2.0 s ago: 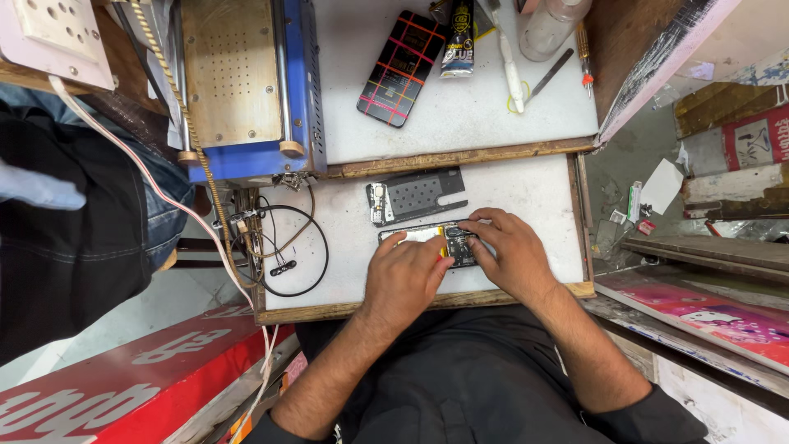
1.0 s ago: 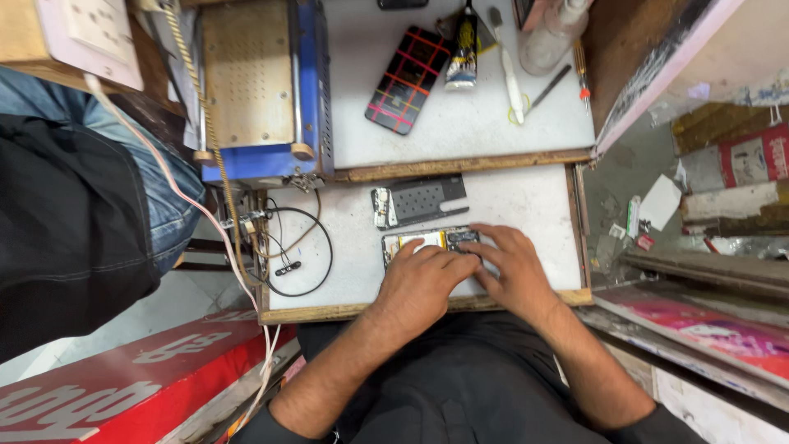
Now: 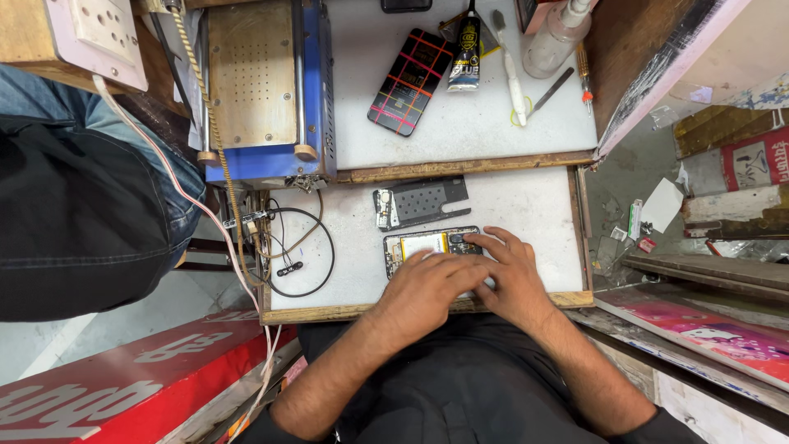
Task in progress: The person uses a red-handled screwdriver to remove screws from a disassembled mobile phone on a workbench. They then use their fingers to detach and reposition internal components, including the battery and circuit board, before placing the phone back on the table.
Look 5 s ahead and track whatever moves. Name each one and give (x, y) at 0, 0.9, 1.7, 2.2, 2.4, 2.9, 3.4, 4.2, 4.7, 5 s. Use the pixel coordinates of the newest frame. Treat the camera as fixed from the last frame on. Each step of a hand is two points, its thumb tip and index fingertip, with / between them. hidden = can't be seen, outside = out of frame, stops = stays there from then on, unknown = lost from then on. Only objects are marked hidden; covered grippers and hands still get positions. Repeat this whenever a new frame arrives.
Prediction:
red-handled screwdriver: hidden hidden hidden hidden (448, 260) (450, 263) (444, 263) (434, 264) (391, 268) (413, 268)
left hand: (453, 283)/(479, 268) (465, 274)/(467, 262) (462, 271)/(462, 256) (453, 270)/(451, 248) (453, 272)/(449, 247) (456, 271)/(453, 248) (454, 275)/(474, 258) (453, 268)/(438, 243) (406, 267)/(387, 246) (429, 271)/(412, 249)
right hand: (475, 284)/(464, 259) (473, 285)/(470, 266) (469, 280)/(467, 263) (469, 278)/(460, 257) (468, 279)/(460, 258) (470, 279)/(463, 260) (472, 280)/(466, 260) (470, 279)/(459, 259) (464, 279)/(439, 255) (462, 280)/(441, 257)

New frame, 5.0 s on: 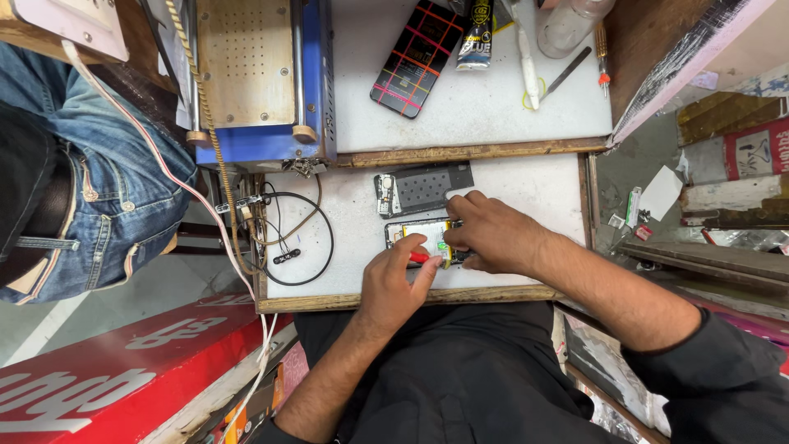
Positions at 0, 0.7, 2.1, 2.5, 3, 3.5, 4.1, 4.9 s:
red-handled screwdriver: (422, 258) hidden hidden hidden hidden hidden hidden (434, 238)
left hand: (438, 262)/(421, 238) (471, 280)/(494, 263) (480, 271)/(492, 256) (474, 263)/(486, 240) (480, 267)/(487, 244) (476, 269)/(477, 250) (475, 266)/(494, 249) (450, 240)/(436, 213)
right hand: (470, 271)/(449, 247) (487, 273)/(477, 242) (487, 273)/(478, 239) (484, 270)/(480, 238) (482, 271)/(481, 239) (484, 272)/(480, 240) (484, 270)/(481, 243) (486, 265)/(487, 230)

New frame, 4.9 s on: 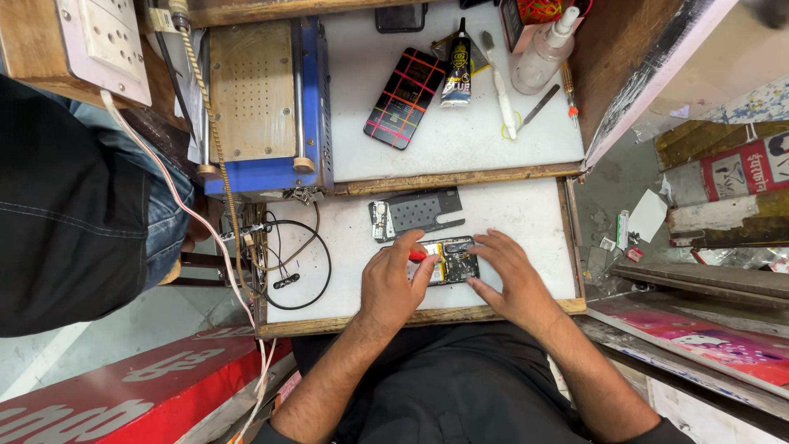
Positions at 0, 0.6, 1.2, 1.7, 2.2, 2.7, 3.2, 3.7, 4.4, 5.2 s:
red-handled screwdriver: (419, 257) (454, 257) hidden hidden hidden hidden (463, 268) hidden hidden hidden
left hand: (435, 258)/(420, 233) (470, 263)/(460, 235) (482, 274)/(478, 243) (485, 280)/(481, 264) (471, 281)/(491, 267) (481, 276)/(482, 255) (474, 276)/(468, 250) (476, 279)/(485, 265) (476, 274)/(477, 249) (490, 277)/(484, 255)
right hand: (471, 282)/(470, 248) (496, 268)/(483, 239) (501, 270)/(482, 241) (499, 268)/(482, 241) (500, 274)/(481, 243) (500, 270)/(482, 241) (499, 269)/(482, 241) (497, 271)/(480, 242) (497, 270)/(483, 241) (494, 276)/(478, 249)

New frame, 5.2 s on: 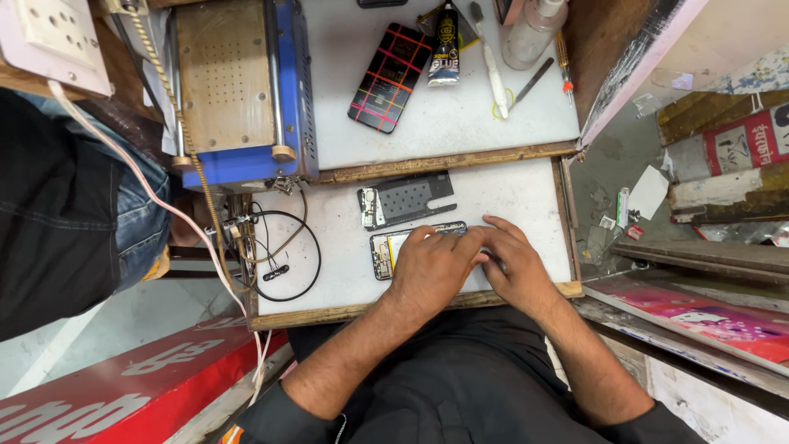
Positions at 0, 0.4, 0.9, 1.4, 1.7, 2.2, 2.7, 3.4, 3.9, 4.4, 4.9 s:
red-handled screwdriver: hidden hidden hidden hidden hidden (409, 246) (332, 219) (409, 226) (414, 221) (419, 216) hidden
left hand: (484, 262)/(477, 239) (468, 270)/(496, 255) (466, 271)/(493, 249) (480, 265)/(477, 244) (482, 250)/(466, 235) (431, 245)/(408, 227) (351, 212)/(325, 203) (423, 227)/(407, 203) (440, 237)/(455, 221) (434, 217)/(419, 191) (443, 224)/(448, 199)
right hand: (488, 260)/(471, 233) (488, 265)/(472, 242) (485, 262)/(472, 243) (486, 263)/(472, 244) (485, 260)/(473, 246) (461, 265)/(458, 240) (397, 215)/(393, 207) (496, 220)/(483, 210) stops

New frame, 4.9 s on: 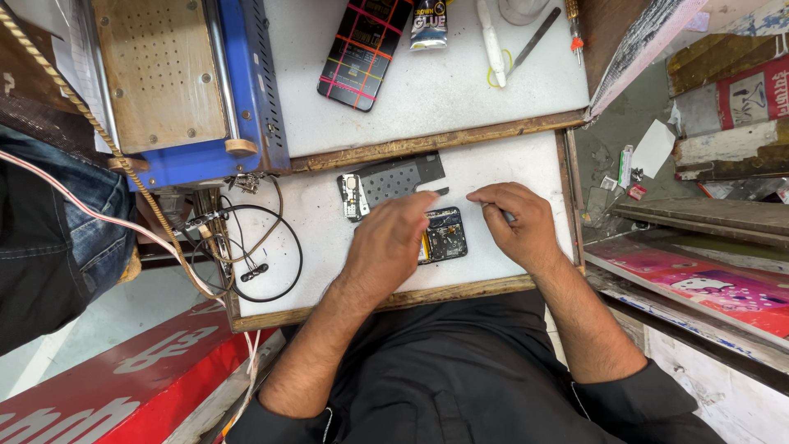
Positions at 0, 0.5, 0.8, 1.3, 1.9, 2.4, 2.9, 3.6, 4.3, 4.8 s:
red-handled screwdriver: hidden hidden hidden (403, 205) (426, 205) hidden hidden hidden hidden hidden
left hand: (430, 217)/(433, 192) (437, 215)/(430, 192) (429, 215)/(431, 188) (421, 207)/(404, 180) (443, 209)/(431, 178) (457, 213)/(452, 191) (454, 216)/(453, 189) (438, 223)/(469, 196) (447, 209)/(452, 180) (448, 211)/(441, 180)

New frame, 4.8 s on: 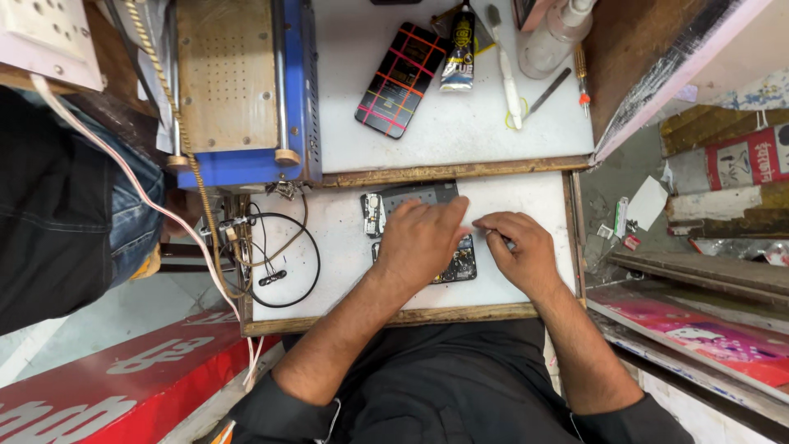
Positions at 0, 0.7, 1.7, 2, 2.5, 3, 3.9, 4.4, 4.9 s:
red-handled screwdriver: hidden (447, 222) (449, 225) (452, 225) (465, 227) hidden hidden hidden hidden
left hand: (467, 231)/(463, 202) (464, 226)/(451, 200) (464, 229)/(455, 202) (467, 229)/(458, 200) (474, 230)/(472, 202) (477, 230)/(490, 206) (477, 232)/(506, 209) (471, 232)/(495, 209) (478, 226)/(490, 204)
right hand: (492, 233)/(481, 223) (471, 237)/(471, 227) (493, 210)/(490, 200) (494, 209)/(490, 201) (493, 210)/(487, 202) stops

